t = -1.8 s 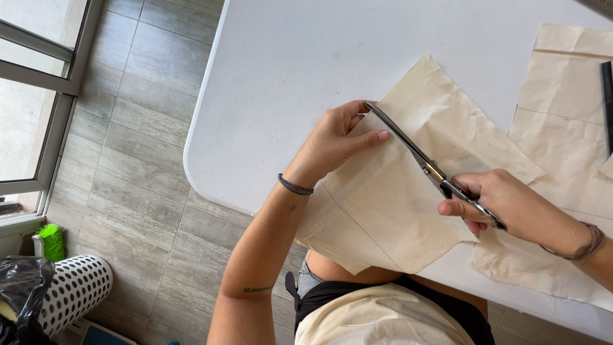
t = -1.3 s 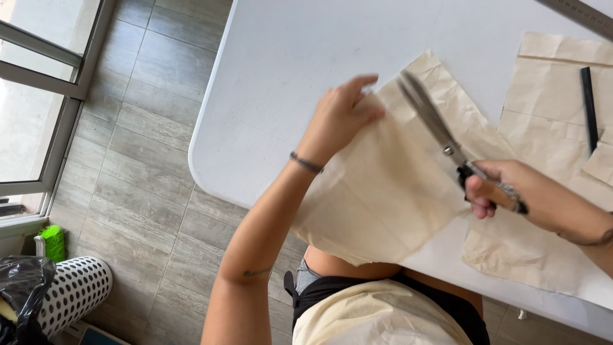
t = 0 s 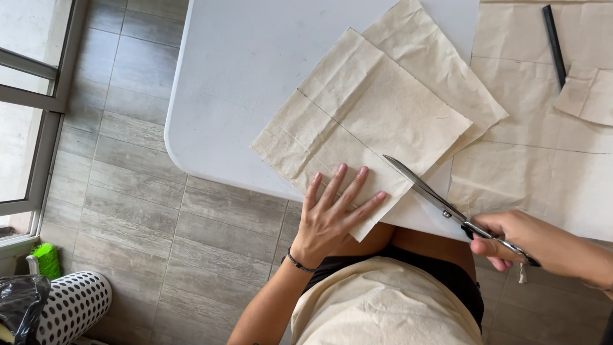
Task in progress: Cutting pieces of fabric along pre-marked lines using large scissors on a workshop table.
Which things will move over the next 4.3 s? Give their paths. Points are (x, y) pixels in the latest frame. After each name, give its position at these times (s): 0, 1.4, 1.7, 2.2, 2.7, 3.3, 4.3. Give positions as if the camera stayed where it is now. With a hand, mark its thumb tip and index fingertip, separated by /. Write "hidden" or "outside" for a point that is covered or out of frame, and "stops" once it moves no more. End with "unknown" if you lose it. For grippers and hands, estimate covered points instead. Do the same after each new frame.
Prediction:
large metal scissors: (448, 209) (448, 212) (449, 213) (445, 208) (431, 196) (433, 199) (418, 186)
right hand: (460, 245)/(493, 252) (459, 250)/(495, 260) (458, 253)/(494, 261) (454, 244)/(484, 257) (437, 236)/(474, 243) (440, 241)/(474, 245) (420, 224)/(457, 231)

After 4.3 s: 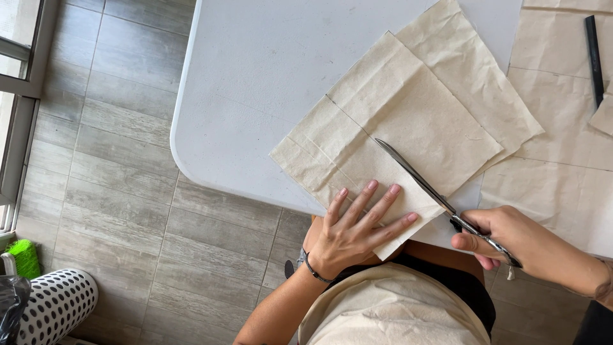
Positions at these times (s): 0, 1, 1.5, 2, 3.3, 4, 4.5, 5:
large metal scissors: (443, 202) (423, 184) (422, 183) (414, 175) (394, 155) (391, 151) (381, 141) (384, 140)
left hand: (394, 230)/(419, 213) (405, 229)/(419, 218) (406, 231)/(418, 219) (405, 230)/(418, 219) (401, 230)/(418, 223) (396, 233)/(419, 223) (397, 234)/(420, 222) (400, 240)/(426, 226)
right hand: (446, 243)/(484, 252) (426, 220)/(456, 233) (425, 222)/(465, 229) (419, 209)/(447, 223) (398, 186)/(436, 201) (392, 183)/(426, 199) (386, 166)/(410, 189) (389, 160)/(421, 180)

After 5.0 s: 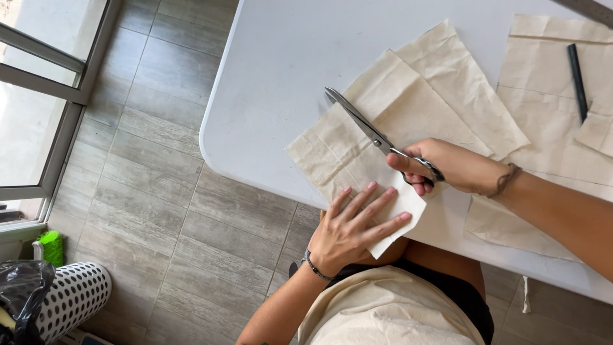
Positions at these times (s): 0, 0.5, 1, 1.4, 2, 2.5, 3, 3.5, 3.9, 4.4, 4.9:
large metal scissors: (380, 142) (376, 136) (595, 111) outside outside outside outside outside outside outside outside
cream fabric rectangle: (465, 90) (465, 90) (465, 90) (465, 90) (465, 90) (465, 90) (484, 122) (461, 19) stops
cream fabric rectangle: (412, 110) (412, 110) (412, 110) (412, 110) (412, 110) (412, 110) (452, 108) (444, 1) stops
cream fabric rectangle: (350, 170) (349, 173) (368, 109) (426, 114) (431, 133) (419, 136) (458, 114) outside stops
folded cream fabric strip: (596, 134) (596, 134) (596, 134) (596, 134) (596, 134) (596, 134) (596, 134) (596, 134) (596, 134) outside outside
left hand: (390, 231)/(413, 217) (394, 238)/(413, 217) (399, 134)/(426, 110) (455, 208)/(460, 159) (403, 68)/(390, 59) (348, 93)/(338, 84) (424, 69)/(417, 46) outside (450, 41)/outside outside outside
right hand: (383, 158)/(413, 180) (374, 154)/(402, 173) outside/(585, 172) outside/(597, 143) outside/(593, 132) outside/(599, 133) outside/(590, 144) outside/(590, 146) outside/(589, 153) outside outside

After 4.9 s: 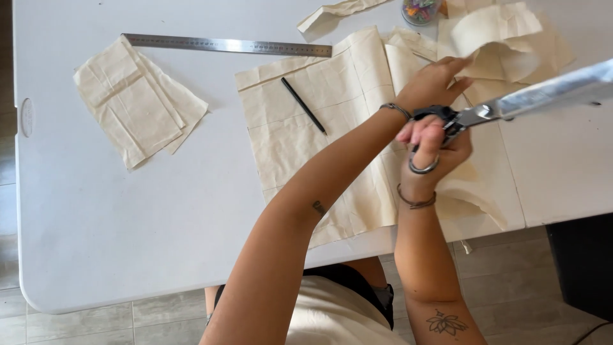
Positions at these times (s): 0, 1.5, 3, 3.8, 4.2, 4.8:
large metal scissors: (482, 113) (389, 175) (401, 148) stops
stack of cream fabric rectangles: (512, 67) (405, 75) (394, 138) (263, 200) (242, 190) (265, 182)
folded cream fabric strip: (493, 31) hidden (443, 64) stops
brown cord: hidden (393, 85) hidden (341, 152) stops
left hand: (471, 79)/(475, 55) (359, 81)/(352, 76) (389, 240)/(398, 222) (220, 171)/(221, 170) (222, 166)/(215, 154) (199, 162)/(174, 131)
right hand: (437, 123)/(420, 143) (392, 205)/(420, 197) (405, 155)/(423, 140) (289, 165)/(290, 161) (271, 169)/(286, 163) (287, 150)/(289, 145)

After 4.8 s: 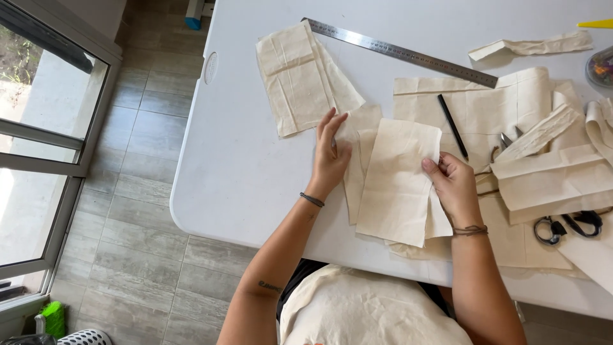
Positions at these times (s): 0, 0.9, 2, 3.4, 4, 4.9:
stack of cream fabric rectangles: (397, 182) (396, 174) (374, 166) (317, 95) (291, 70) (283, 71)
black pen: (453, 127) (453, 127) (453, 127) (453, 127) (453, 127) (530, 121)
bunch of cream fabric scraps: (554, 177) (554, 177) (554, 177) (554, 177) (554, 177) outside
left hand: (348, 147)/(345, 116) (360, 181)/(377, 161) (348, 112)/(340, 101) (309, 83)/(275, 58) (322, 116)/(308, 81) (414, 206)/(411, 156)
right hand: (426, 161)/(425, 156) (423, 154)/(417, 143) (392, 132)/(402, 114) (408, 123)/(412, 115) (408, 124)/(410, 116) (541, 144)/(545, 135)

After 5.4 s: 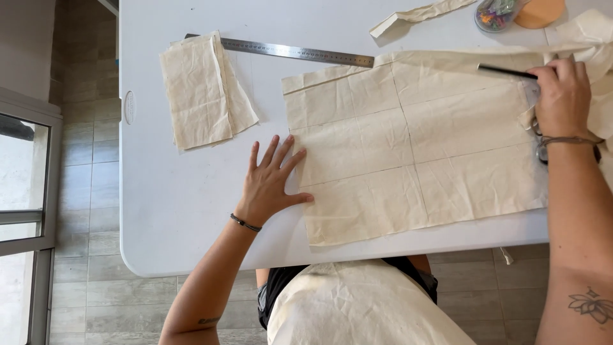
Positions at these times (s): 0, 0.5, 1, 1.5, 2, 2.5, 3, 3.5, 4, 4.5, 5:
large metal scissors: (538, 129) (538, 129) (558, 119) (544, 176) (531, 235) (428, 296) (426, 270) (425, 268) (425, 271) (425, 272) (419, 249)
black pen: (512, 72) (602, 41) hidden hidden hidden hidden hidden hidden hidden hidden hidden
brown cord: (533, 125) (513, 122) stops
large marked fabric sheet: (410, 144) (402, 149) (392, 152) stops
bunch of cream fabric scraps: (599, 91) (584, 95) (548, 175) stops
left hand: (315, 199)/(304, 150) (305, 211)/(295, 159) (303, 210)/(301, 174) (322, 241)/(320, 204) (340, 259)/(337, 238) (339, 261)/(333, 194) stops
right hand: (551, 77)/(531, 69) (611, 51)/outside (554, 157)/(568, 159) unknown

